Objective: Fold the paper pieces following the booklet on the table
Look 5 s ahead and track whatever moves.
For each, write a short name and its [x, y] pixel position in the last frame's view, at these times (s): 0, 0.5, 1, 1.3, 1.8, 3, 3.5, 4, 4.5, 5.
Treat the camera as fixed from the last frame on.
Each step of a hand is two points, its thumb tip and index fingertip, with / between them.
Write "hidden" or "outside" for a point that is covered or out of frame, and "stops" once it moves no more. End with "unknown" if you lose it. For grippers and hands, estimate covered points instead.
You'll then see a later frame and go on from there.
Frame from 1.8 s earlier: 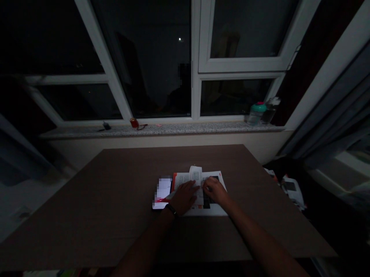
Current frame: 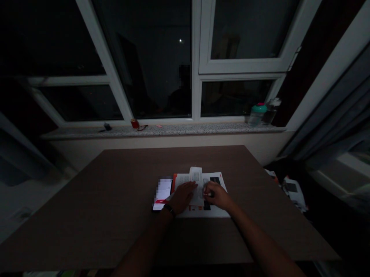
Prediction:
printed paper sheet with red border: [195, 190] [196, 191] [197, 196] [196, 196] [194, 199] [195, 203] [196, 206] [196, 202] [197, 200] [197, 199]
small pink paper cutter: hidden [209, 193] [209, 190] [208, 190] [206, 192] [209, 185] [215, 182] [215, 181] [215, 181] [212, 185]
left hand: [191, 193]/[198, 186] [194, 204]/[199, 190] [194, 199]/[199, 191] [193, 195]/[197, 187] [189, 189]/[190, 179] [196, 197]/[200, 184] [198, 198]/[203, 192] [200, 209]/[203, 192] [199, 206]/[205, 192] [199, 204]/[202, 191]
right hand: [206, 196]/[207, 196] [208, 194]/[209, 194] [208, 192]/[208, 192] [207, 193]/[207, 193] [204, 196]/[202, 195] [207, 186]/[207, 186] [215, 183]/[215, 183] [215, 181]/[215, 181] [215, 181]/[214, 181] [211, 187]/[209, 183]

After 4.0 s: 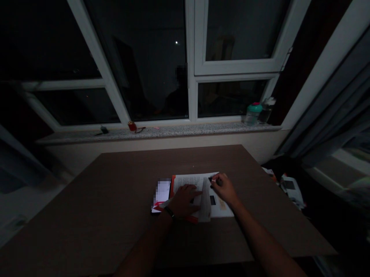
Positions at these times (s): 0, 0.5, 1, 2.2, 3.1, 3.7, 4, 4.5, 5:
printed paper sheet with red border: [195, 203] [197, 201] [196, 200] [190, 211] [195, 220] [191, 220] [194, 221] stops
small pink paper cutter: [214, 181] [214, 181] [210, 185] [208, 190] [211, 183] hidden hidden hidden hidden
left hand: [200, 210]/[202, 193] [199, 206]/[204, 193] [199, 205]/[201, 192] [194, 195]/[199, 188] [199, 200]/[197, 189] [200, 201]/[199, 188] [200, 201]/[198, 191] [197, 194]/[196, 193] [196, 194]/[196, 193]
right hand: [214, 181]/[214, 181] [214, 182]/[213, 181] [210, 188]/[208, 183] [207, 196]/[204, 191] [211, 185]/[208, 181] [204, 194]/[201, 189] [211, 194]/[202, 188] [210, 193]/[202, 188] [211, 186]/[205, 184]

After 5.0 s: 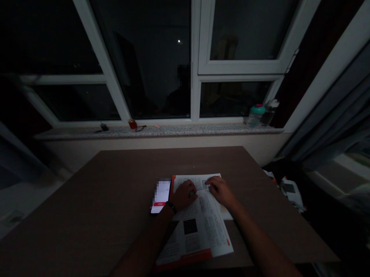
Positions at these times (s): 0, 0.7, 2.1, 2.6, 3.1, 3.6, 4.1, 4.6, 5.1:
printed paper sheet with red border: [194, 224] [192, 225] [192, 228] [191, 226] [192, 224] [191, 216] [193, 212] [193, 207] [193, 208]
left hand: [196, 196]/[196, 194] [195, 193]/[196, 194] [195, 195]/[196, 195] [194, 191]/[194, 193] [195, 192]/[196, 194] [194, 185]/[195, 189] [193, 198]/[197, 191] [193, 199]/[197, 187] [197, 202]/[198, 188]
right hand: [211, 188]/[206, 186] [200, 195]/[198, 193] [200, 195]/[199, 196] [199, 195]/[197, 192] [200, 195]/[198, 194] [203, 194]/[200, 184] [202, 197]/[198, 190] [202, 195]/[198, 185] [216, 186]/[208, 181]

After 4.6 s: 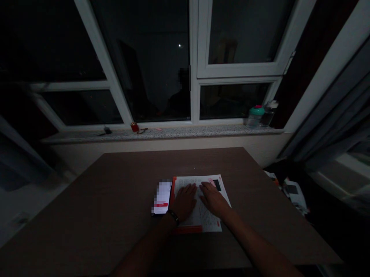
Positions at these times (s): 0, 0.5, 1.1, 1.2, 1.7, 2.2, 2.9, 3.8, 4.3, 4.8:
right hand: [203, 196]/[199, 187] [217, 187]/[209, 183] [204, 198]/[197, 191] [204, 197]/[197, 188] [201, 197]/[198, 185] stops

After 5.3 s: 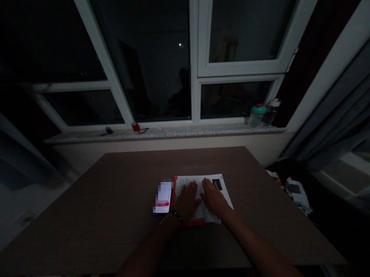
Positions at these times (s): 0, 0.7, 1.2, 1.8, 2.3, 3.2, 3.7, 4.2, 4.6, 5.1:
printed paper sheet with red border: [195, 203] [195, 201] [195, 200] [190, 199] [189, 198] stops
narrow white printed paper strip: hidden hidden hidden [211, 196] [211, 193] [212, 191] [213, 188] [218, 187] [224, 189] [229, 189]
right hand: [203, 193]/[202, 182] [203, 194]/[201, 181] [203, 193]/[201, 181] [203, 192]/[203, 181] [204, 191]/[204, 180] [205, 191]/[206, 180] [209, 192]/[209, 178] [218, 186]/[213, 182] [211, 186]/[207, 184] [213, 187]/[210, 185]

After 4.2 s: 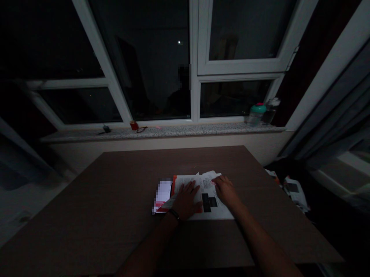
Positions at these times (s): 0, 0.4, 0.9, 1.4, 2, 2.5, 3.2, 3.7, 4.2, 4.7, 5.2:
printed paper sheet with red border: [187, 195] [187, 195] [187, 196] [187, 196] [186, 194] [189, 191] [191, 191] [193, 193] [195, 199] stops
narrow white printed paper strip: [217, 186] [223, 188] [228, 189] [290, 178] hidden hidden hidden hidden hidden hidden hidden
left hand: [201, 204]/[200, 187] [201, 204]/[201, 188] [202, 205]/[202, 189] [201, 204]/[201, 189] [203, 207]/[202, 189] [202, 209]/[201, 189] [201, 207]/[201, 191] [201, 201]/[202, 188] [195, 191]/[197, 181] [190, 192]/[191, 181] [188, 194]/[195, 187]
right hand: [217, 185]/[212, 181] [210, 185]/[206, 183] [212, 186]/[209, 184] [217, 187]/[215, 184] [214, 188]/[211, 184] [213, 187]/[210, 183] [212, 186]/[209, 185] [213, 186]/[210, 185] [202, 196]/[198, 187] [203, 200]/[198, 186] [205, 201]/[200, 190]

